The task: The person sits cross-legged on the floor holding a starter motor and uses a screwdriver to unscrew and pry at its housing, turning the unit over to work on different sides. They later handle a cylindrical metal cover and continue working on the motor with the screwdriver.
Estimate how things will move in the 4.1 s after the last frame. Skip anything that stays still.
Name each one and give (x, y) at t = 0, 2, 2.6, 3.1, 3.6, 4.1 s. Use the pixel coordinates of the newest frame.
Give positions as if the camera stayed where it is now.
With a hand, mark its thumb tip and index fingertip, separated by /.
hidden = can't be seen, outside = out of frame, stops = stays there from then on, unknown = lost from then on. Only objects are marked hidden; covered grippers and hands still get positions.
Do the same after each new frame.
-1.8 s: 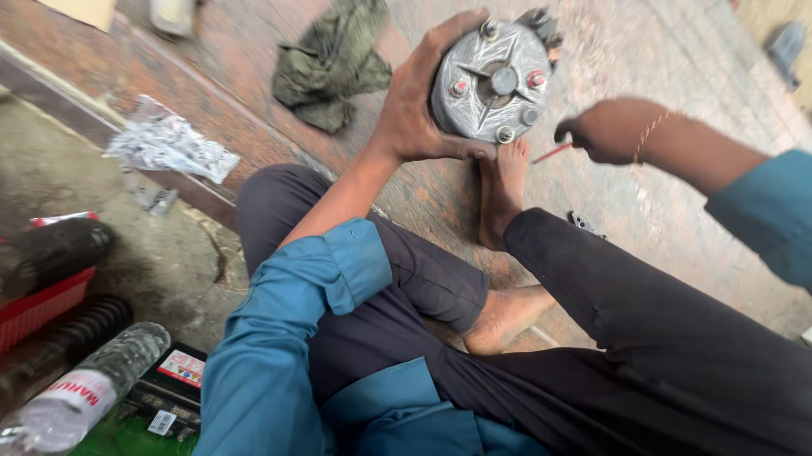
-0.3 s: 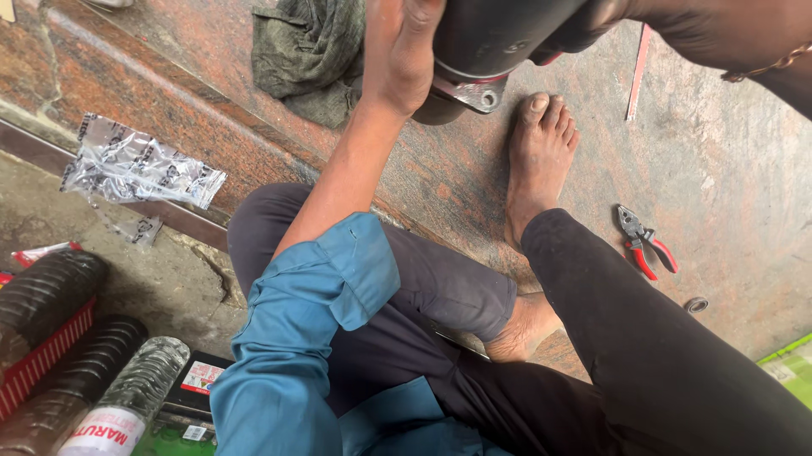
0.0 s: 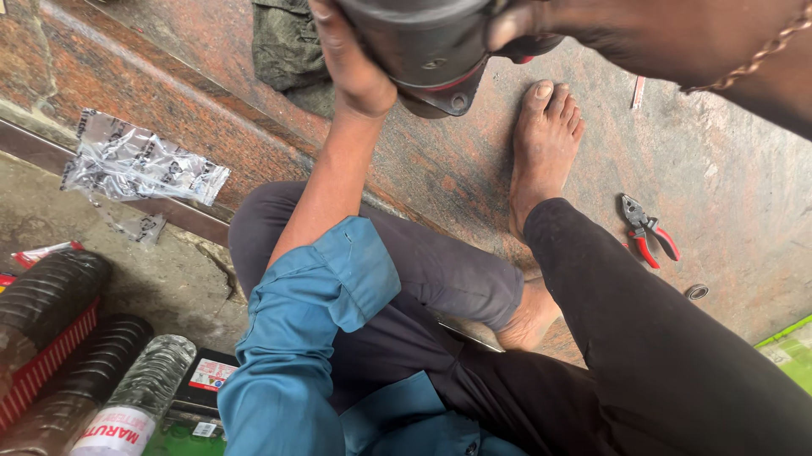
grey and red starter motor: (431, 44) outside (552, 8) (565, 3) outside outside
hollow metal cylinder: (425, 106) (425, 106) (437, 92) (286, 60) (274, 56) (274, 56)
left hand: (323, 18)/outside outside (402, 62)/(435, 29) (257, 8)/outside (491, 48)/outside (480, 3)/outside
right hand: (536, 110)/(546, 83) (590, 16)/outside (560, 37)/outside (531, 35)/outside (537, 108)/(546, 88) (535, 104)/(545, 89)

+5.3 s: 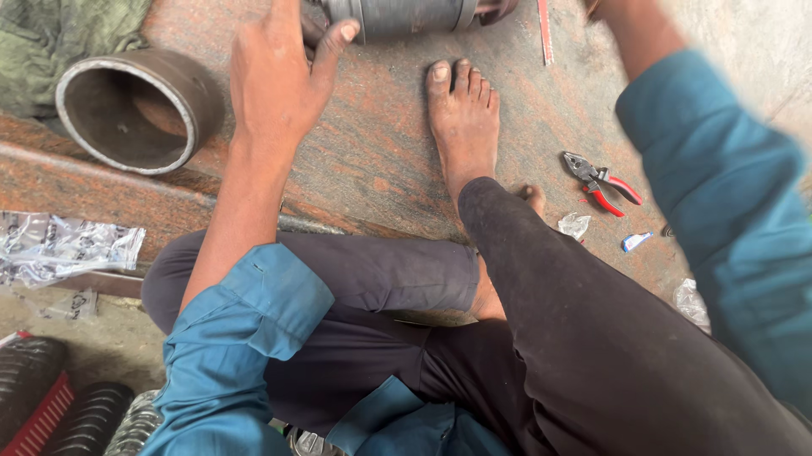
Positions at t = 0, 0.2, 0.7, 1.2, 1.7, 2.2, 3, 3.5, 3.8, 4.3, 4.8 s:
grey and red starter motor: (406, 15) (412, 22) (411, 17) (410, 21) (438, 27) outside outside outside outside outside outside
thin red blade tool: (544, 28) (544, 28) (547, 27) (547, 29) (499, 61) (582, 1) outside outside outside outside hidden
left hand: (353, 34)/outside (354, 41)/outside (337, 28)/outside (363, 45)/outside (423, 76)/outside (414, 29)/outside (442, 40)/outside (443, 36)/outside (443, 38)/outside (441, 26)/outside (460, 27)/outside
right hand: (444, 89)/(447, 59) (449, 91)/(450, 66) (449, 92)/(449, 65) (455, 79)/(461, 58) (532, 73)/(540, 63) (599, 14)/(595, 16) outside outside outside outside outside

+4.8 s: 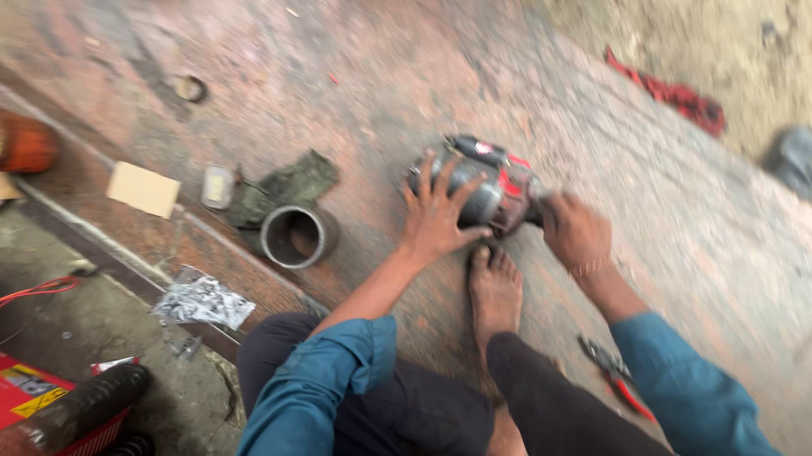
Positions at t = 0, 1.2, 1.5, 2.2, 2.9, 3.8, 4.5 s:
grey and red starter motor: (476, 190) (474, 201) (465, 231) (459, 259) (446, 252) (447, 262) (455, 251)
thin red blade tool: hidden (532, 256) hidden hidden hidden (672, 381) (528, 272)
left hand: (491, 237)/(483, 177) (489, 238)/(488, 185) (485, 267)/(477, 216) (470, 296)/(471, 245) (469, 297)/(466, 241) (476, 308)/(461, 247) (486, 302)/(472, 243)
right hand: (543, 207)/(548, 204) (539, 268)/(545, 265) (456, 312)/(457, 309) (545, 345)/(546, 339) (578, 361)/(585, 353) (626, 395)/(650, 384) (536, 277)/(545, 286)

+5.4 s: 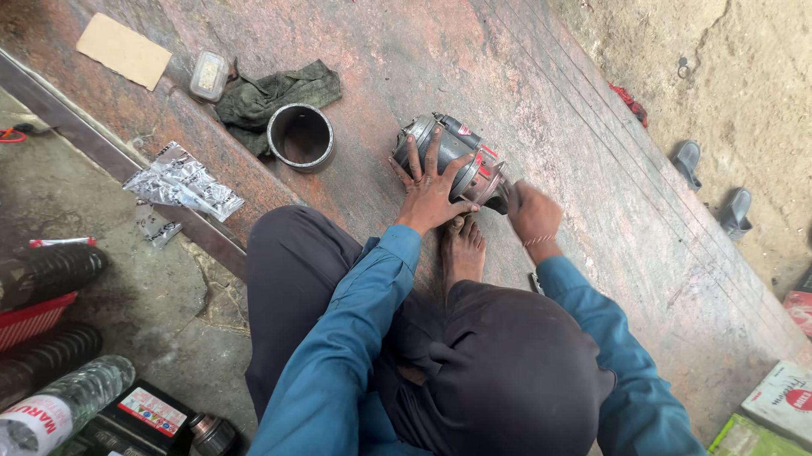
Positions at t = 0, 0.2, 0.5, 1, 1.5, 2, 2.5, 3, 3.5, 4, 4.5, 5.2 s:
grey and red starter motor: (450, 161) (450, 154) (453, 155) (454, 156) (450, 156) (453, 158) (447, 177) (445, 175) (446, 168) (436, 169) (445, 168) (445, 167)
thin red blade tool: (506, 184) (503, 196) (513, 183) (491, 201) (493, 199) (506, 238) outside (809, 260) (765, 213) (735, 181) (496, 190) (493, 201)
left hand: (476, 215)/(471, 158) (473, 203)/(473, 156) (468, 198)/(473, 158) (466, 199)/(471, 159) (464, 201)/(468, 158) (453, 203)/(471, 143) (445, 216)/(464, 162) (447, 214)/(459, 164) (446, 209)/(457, 158) (440, 215)/(450, 159) (446, 211)/(456, 156) (448, 213)/(459, 161)
right hand: (509, 190)/(518, 198) (510, 193)/(517, 201) (511, 195)/(520, 204) (499, 200)/(508, 208) (498, 199)/(508, 208) (512, 227)/(501, 242) (782, 323)/(738, 307) (787, 405)/(771, 378) (446, 238)/(457, 227) (444, 230)/(455, 214) (499, 201)/(499, 199) (499, 212)/(500, 211)

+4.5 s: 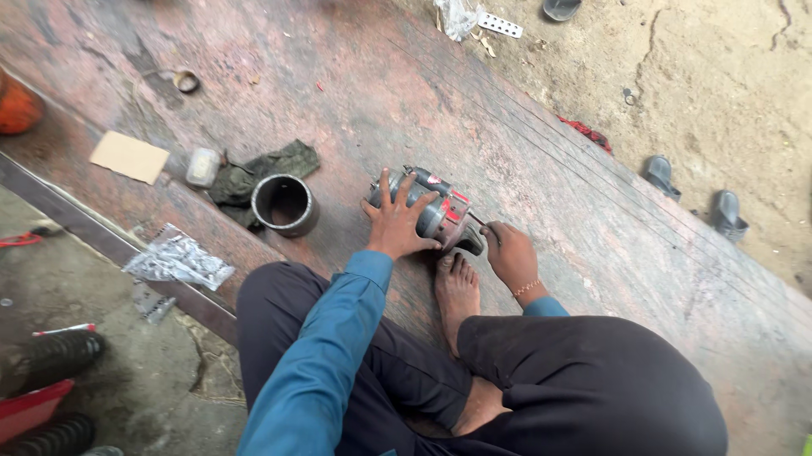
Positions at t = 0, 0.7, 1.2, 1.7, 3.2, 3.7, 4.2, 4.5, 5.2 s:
right hand: (486, 231)/(486, 231) (489, 243)/(491, 242) (488, 232)/(498, 239) (483, 238)/(490, 240) (477, 236)/(481, 233) (476, 234)/(478, 228) (480, 233)/(486, 234) (478, 249)/(483, 248) (483, 236)/(489, 235)

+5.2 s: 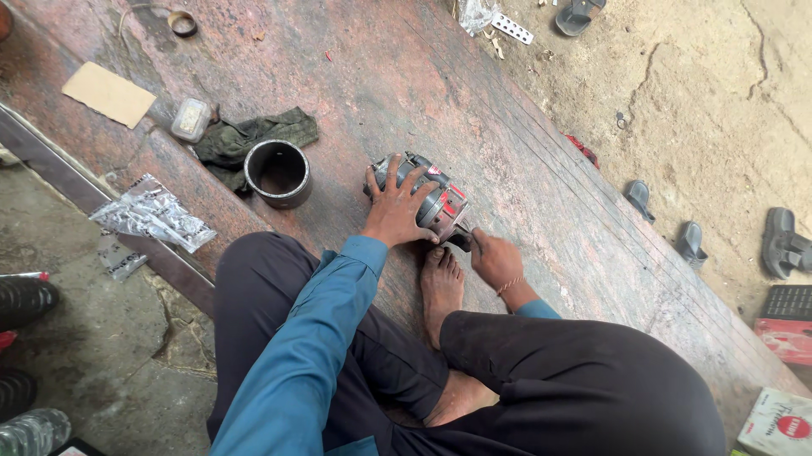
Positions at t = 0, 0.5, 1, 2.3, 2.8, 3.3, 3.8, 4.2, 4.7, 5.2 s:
thin red blade tool: (466, 232) (477, 223) (460, 237) (476, 218) (473, 220) (477, 218) (475, 219) (471, 232) (479, 216) (458, 241)
right hand: (474, 233)/(479, 233) (479, 228)/(488, 237) (468, 240)/(477, 245) (480, 222)/(489, 232) (475, 225)/(487, 234) (477, 226)/(489, 234) (474, 230)/(486, 235) (475, 232)/(486, 238) (478, 230)/(489, 236) (465, 249)/(474, 251)

